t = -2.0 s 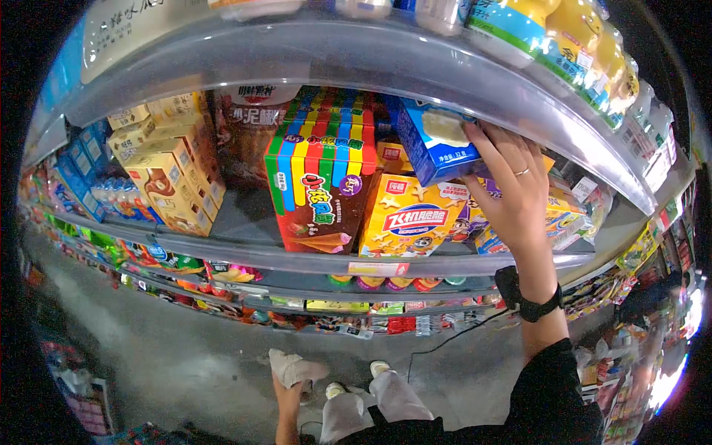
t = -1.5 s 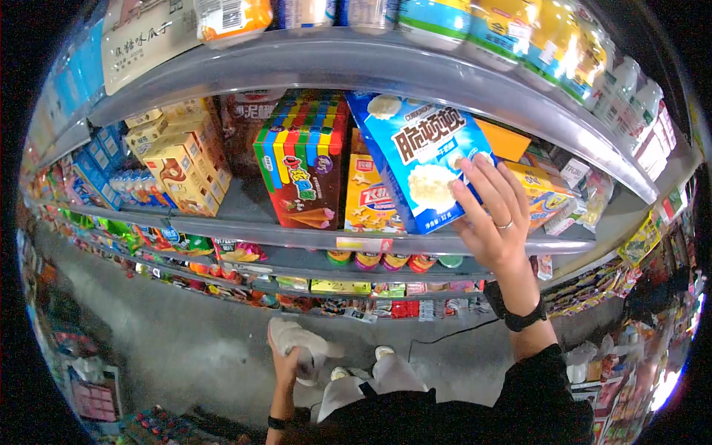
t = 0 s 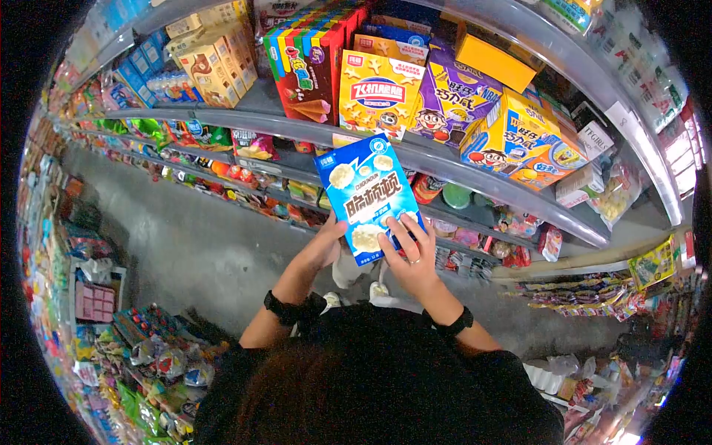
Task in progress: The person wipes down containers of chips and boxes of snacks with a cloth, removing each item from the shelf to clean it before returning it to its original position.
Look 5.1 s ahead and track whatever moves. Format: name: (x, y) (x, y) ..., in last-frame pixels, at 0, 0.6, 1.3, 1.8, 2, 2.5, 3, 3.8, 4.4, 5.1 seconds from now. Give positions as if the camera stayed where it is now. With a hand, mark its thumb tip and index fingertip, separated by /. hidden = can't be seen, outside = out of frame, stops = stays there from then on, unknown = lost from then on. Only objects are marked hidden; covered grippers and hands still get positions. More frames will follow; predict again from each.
blue snack box: (369, 198) (380, 200) (342, 184) (341, 198) (333, 196) (331, 194) (342, 208) (337, 204) (354, 219) (371, 239)
grey cleaning cloth: (346, 267) (375, 276) (410, 234) (398, 229) (401, 229) (407, 221) (423, 200) (387, 206) (411, 196) (405, 195)
left hand: (338, 216)/(355, 199) (355, 208)/(375, 204) (325, 192)/(342, 184) (311, 199)/(337, 190) (304, 198)/(331, 190) (307, 203)/(326, 196) (341, 235)/(318, 194) (324, 221)/(341, 208) (332, 232)/(348, 229) (337, 241)/(356, 236)
right hand: (386, 248)/(380, 238) (380, 250)/(411, 193) (406, 261)/(414, 239) (423, 226)/(427, 202) (401, 250)/(397, 237) (431, 229)/(432, 205) (450, 195)/(452, 161) (423, 221)/(393, 204) (431, 199)/(405, 183) (450, 209)/(422, 187)

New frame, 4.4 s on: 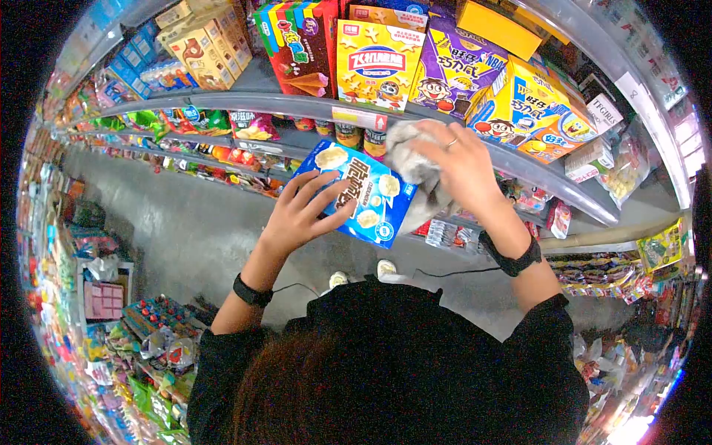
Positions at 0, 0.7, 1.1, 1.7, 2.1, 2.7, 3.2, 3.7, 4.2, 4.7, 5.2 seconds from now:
blue snack box: (356, 192) (376, 213) (341, 145) (370, 8) (398, 2) (381, 8) (395, 3) stops
grey cleaning cloth: (416, 167) (409, 166) (429, 199) (438, 218) (449, 218) (454, 220) (455, 220) (470, 218) (481, 222) (484, 216) (504, 222)
yellow airplane cracker box: (498, 29) (498, 29) (498, 29) (498, 29) (498, 29) (498, 29) (498, 29) (513, 36) (514, 40) (503, 80) (426, 161)
left hand: (334, 208)/(350, 203) (340, 217)/(359, 211) (329, 171)/(283, 115) outside outside outside (448, 9)/outside (539, 51)/outside (529, 62)/(518, 6) (512, 148)/(506, 78) (425, 232)/(405, 189)
right hand: (437, 169)/(409, 153) (457, 180)/(427, 156) (458, 197)/(436, 173) (468, 215)/(453, 190) (474, 217)/(463, 191) (474, 219)/(465, 193) (477, 220)/(467, 194) (488, 220)/(482, 194) (496, 224)/(491, 200) (501, 221)/(497, 197) (506, 243)/(516, 224)

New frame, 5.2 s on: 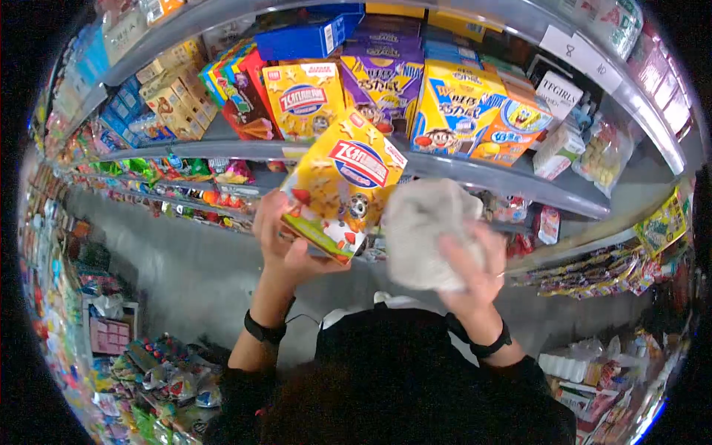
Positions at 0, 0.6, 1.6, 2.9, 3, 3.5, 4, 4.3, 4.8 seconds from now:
grey cleaning cloth: (429, 234) (303, 253) (383, 271) (407, 266) (406, 253) (411, 236) (418, 266) (434, 265) (431, 281)
yellow airplane cracker box: (344, 185) (274, 294) (362, 245) (333, 216) (333, 223) (339, 233) (326, 225) (307, 200) (295, 100)
left hand: (352, 255)/(306, 213) (290, 325)/(276, 306) (339, 258)/(362, 256) (307, 222)/(347, 206) (309, 226)/(349, 210) (310, 234)/(361, 216) (304, 241)/(334, 215) (335, 240)/(286, 194) (320, 174)/(248, 96)
right hand: (441, 256)/(438, 233) (312, 290)/(284, 267) (393, 297)/(381, 272) (409, 278)/(400, 254) (408, 271)/(405, 244) (421, 253)/(414, 226) (438, 265)/(428, 237) (445, 270)/(438, 240) (447, 280)/(440, 252)

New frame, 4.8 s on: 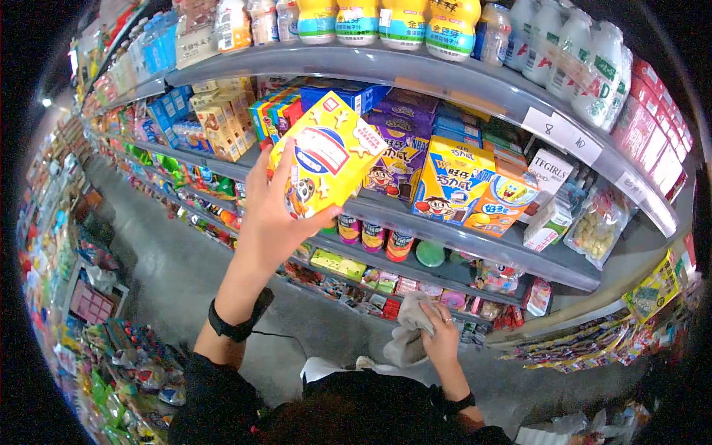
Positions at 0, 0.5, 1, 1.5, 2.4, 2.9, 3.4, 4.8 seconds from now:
grey cleaning cloth: (411, 330) (424, 330) (417, 330) (413, 328) (408, 325) (391, 318) (378, 325) (376, 334)
yellow airplane cracker box: (323, 154) (253, 120) (264, 99) (269, 97) (268, 95) (262, 93) (269, 91) (272, 90)
left hand: (329, 214)/(289, 142) (256, 133)/(227, 104) (273, 97)/(248, 86) (269, 96)/(254, 83) (256, 95)/(232, 83) (267, 97)/(222, 85) (296, 103)/(235, 86) (302, 135)/(246, 112)
right hand: (426, 332)/(423, 305) (438, 331)/(436, 306) (431, 334)/(432, 308) (427, 332)/(426, 307) (421, 330)/(419, 303) (404, 330)/(404, 300) (390, 336)/(394, 305) (388, 347)/(393, 317)

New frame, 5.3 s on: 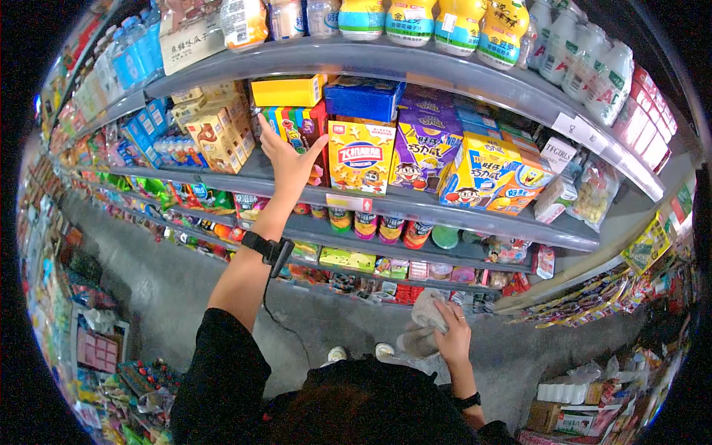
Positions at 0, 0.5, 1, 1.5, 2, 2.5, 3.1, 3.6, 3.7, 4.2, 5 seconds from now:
grey cleaning cloth: (424, 322) (425, 322) (428, 323) (432, 321) (451, 310) (463, 304) (486, 292) (521, 273) (500, 281) (481, 280) (457, 289)
yellow and blue cartoon chocolate snack box: (476, 171) (476, 171) (476, 171) (476, 171) (476, 171) (478, 174) (482, 213) (449, 263) (433, 275) (422, 291) (412, 285)
left hand: (326, 137)/(259, 117) (309, 107)/(240, 91) (322, 97)/(256, 78) (371, 167)/(330, 128) (477, 177)/(475, 124) (478, 185)/(483, 139) (485, 224)/(490, 192) (457, 280)/(455, 249) (450, 288)/(450, 259) (428, 304)/(425, 280) (429, 295)/(414, 275)
right hand: (435, 332)/(438, 302) (437, 331)/(439, 304) (439, 332)/(442, 304) (443, 329)/(443, 303) (460, 319)/(460, 292) (468, 314)/(471, 288) (496, 294)/(512, 281) (522, 285)/(539, 257) (498, 295)/(500, 271) (481, 293)/(478, 270) (466, 297)/(461, 273)

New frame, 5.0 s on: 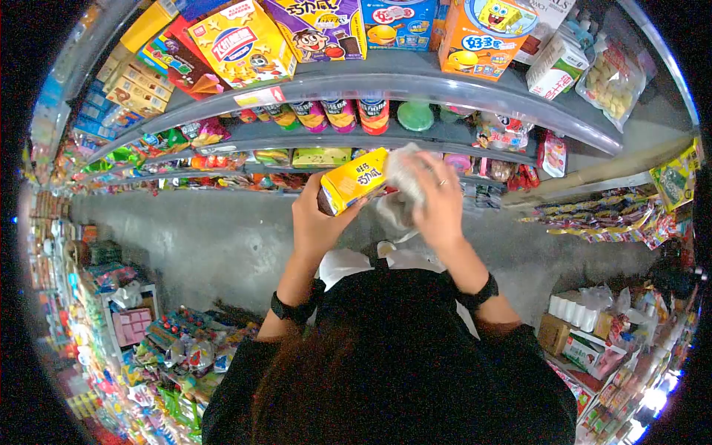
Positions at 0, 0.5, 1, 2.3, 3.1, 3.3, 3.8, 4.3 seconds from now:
grey cleaning cloth: (403, 187) (398, 187) (406, 193) (399, 195) (410, 186) (389, 193) (398, 203) (405, 186)
yellow and blue cartoon chocolate snack box: (355, 182) (351, 204) (354, 198) (338, 194) (338, 186) stops
left hand: (360, 197)/(334, 171) (354, 191)/(339, 170) (333, 184)/(326, 169) (309, 181)/(327, 171) (294, 172)/(320, 159) (288, 166)/(321, 152) (274, 186)/(313, 162) (272, 195)/(314, 167)
right hand: (422, 198)/(403, 164) (384, 213)/(361, 191) (416, 199)/(406, 164) (414, 202)/(389, 178) (418, 193)/(397, 159) (404, 209)/(383, 173) (409, 212)/(405, 170) (417, 197)/(407, 155)

